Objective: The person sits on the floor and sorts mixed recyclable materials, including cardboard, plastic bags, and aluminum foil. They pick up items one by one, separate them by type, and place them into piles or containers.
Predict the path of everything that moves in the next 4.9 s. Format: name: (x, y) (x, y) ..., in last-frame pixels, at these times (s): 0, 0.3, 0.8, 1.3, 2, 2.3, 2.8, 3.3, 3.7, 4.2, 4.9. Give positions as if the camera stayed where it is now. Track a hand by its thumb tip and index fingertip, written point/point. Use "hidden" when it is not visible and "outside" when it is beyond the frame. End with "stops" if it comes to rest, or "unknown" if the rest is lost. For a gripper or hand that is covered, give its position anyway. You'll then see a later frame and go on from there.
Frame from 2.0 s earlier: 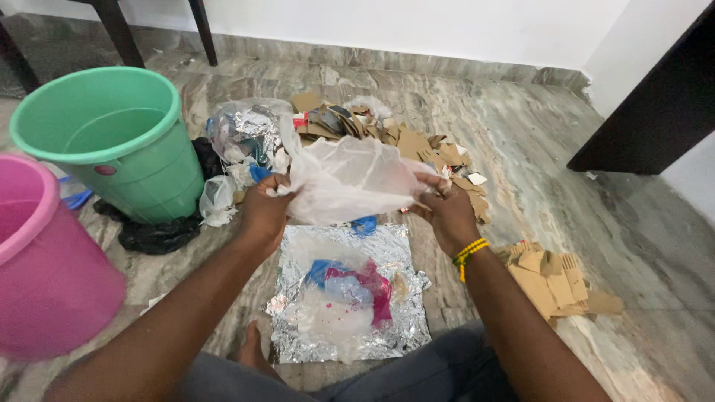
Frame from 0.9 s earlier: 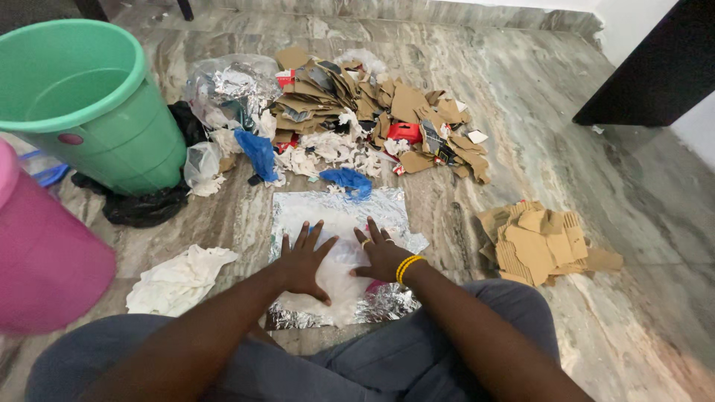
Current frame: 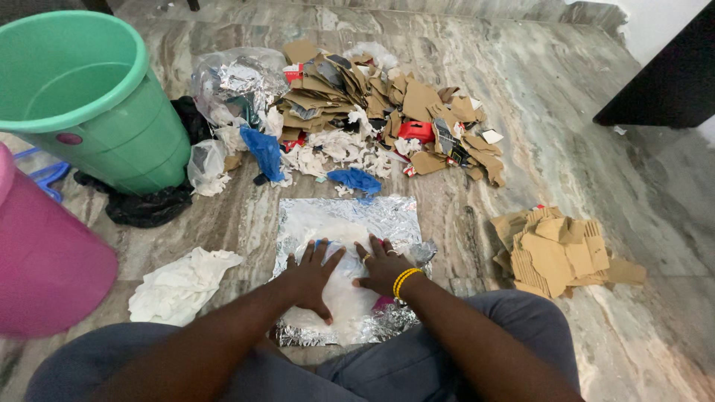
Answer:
blue plastic bag: (354, 180) (354, 180) (354, 180) (354, 180) (375, 143) (373, 150) (370, 164) (373, 127) (380, 167) (349, 267) (352, 268)
left hand: (326, 325)/(342, 248) (339, 311)/(341, 248) (342, 260)/(332, 235) (342, 206)/(335, 181) (328, 175)/(321, 161) (346, 149)/(346, 155) (357, 159)/(353, 151) (334, 132)/(327, 111) (333, 167)/(340, 161) (326, 267)/(328, 257) (341, 278)/(345, 264)
right hand: (354, 285)/(357, 243) (352, 287)/(363, 241) (366, 242)/(383, 229) (366, 201)/(371, 192) (392, 167)/(395, 162) (394, 170)/(397, 166) (389, 174)/(391, 159) (408, 133)/(411, 123) (416, 166)/(413, 161) (374, 282)/(373, 260) (369, 285)/(368, 267)

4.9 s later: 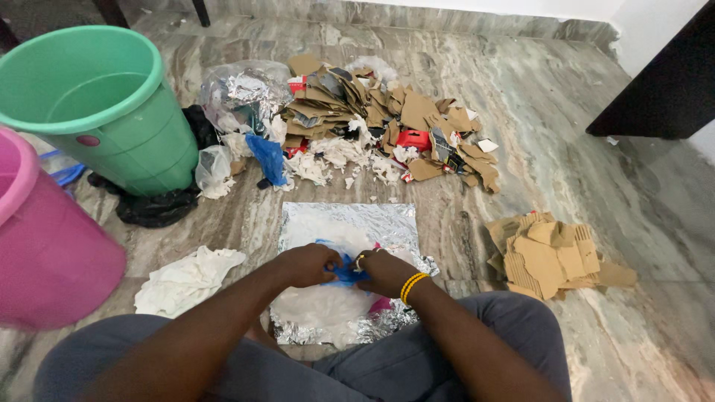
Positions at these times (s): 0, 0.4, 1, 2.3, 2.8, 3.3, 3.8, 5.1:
brown cardboard strip with white edge: (425, 169) (425, 169) (425, 169) (431, 145) (383, 101) (426, 117) (513, 180) (539, 252)
left hand: (333, 280)/(338, 267) (336, 264)/(339, 257) (358, 220)/(360, 218) (428, 144)/(428, 145) (370, 128)/(366, 116) (390, 144)/(388, 136) (460, 188)/(460, 178) (526, 261)/(524, 224)
right hand: (360, 287)/(359, 270) (349, 282)/(354, 268) (412, 204)/(413, 193) (437, 182)/(442, 165) (438, 166)/(437, 154) (479, 160)/(485, 154) (564, 189)/(570, 179) (551, 257)/(559, 234)

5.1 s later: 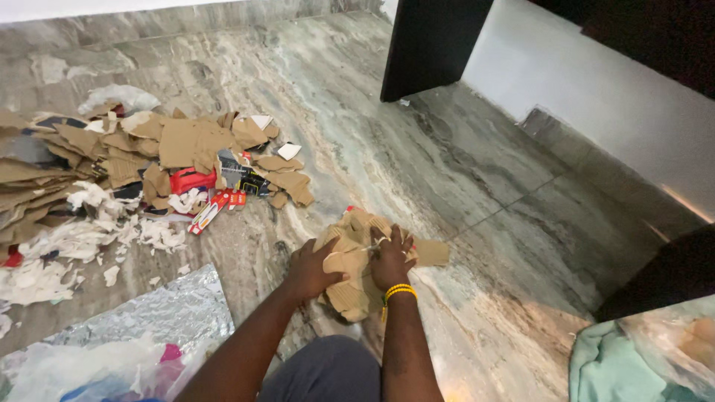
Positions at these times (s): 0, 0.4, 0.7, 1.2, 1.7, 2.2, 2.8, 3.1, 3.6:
blue plastic bag: outside outside outside outside outside outside outside outside (28, 384)
brown cardboard strip with white edge: (355, 264) (357, 268) (360, 278) (364, 296) stops
left hand: (346, 280)/(335, 237) (355, 292)/(333, 248) (336, 290)/(329, 246) (212, 271)/(198, 240) (49, 327)/(42, 303) (2, 323)/outside outside outside outside
right hand: (374, 259)/(373, 231) (371, 254)/(372, 233) (370, 252)/(375, 235) (325, 232)/(319, 213) (172, 285)/(167, 272) (8, 353)/outside outside outside outside/(34, 384)

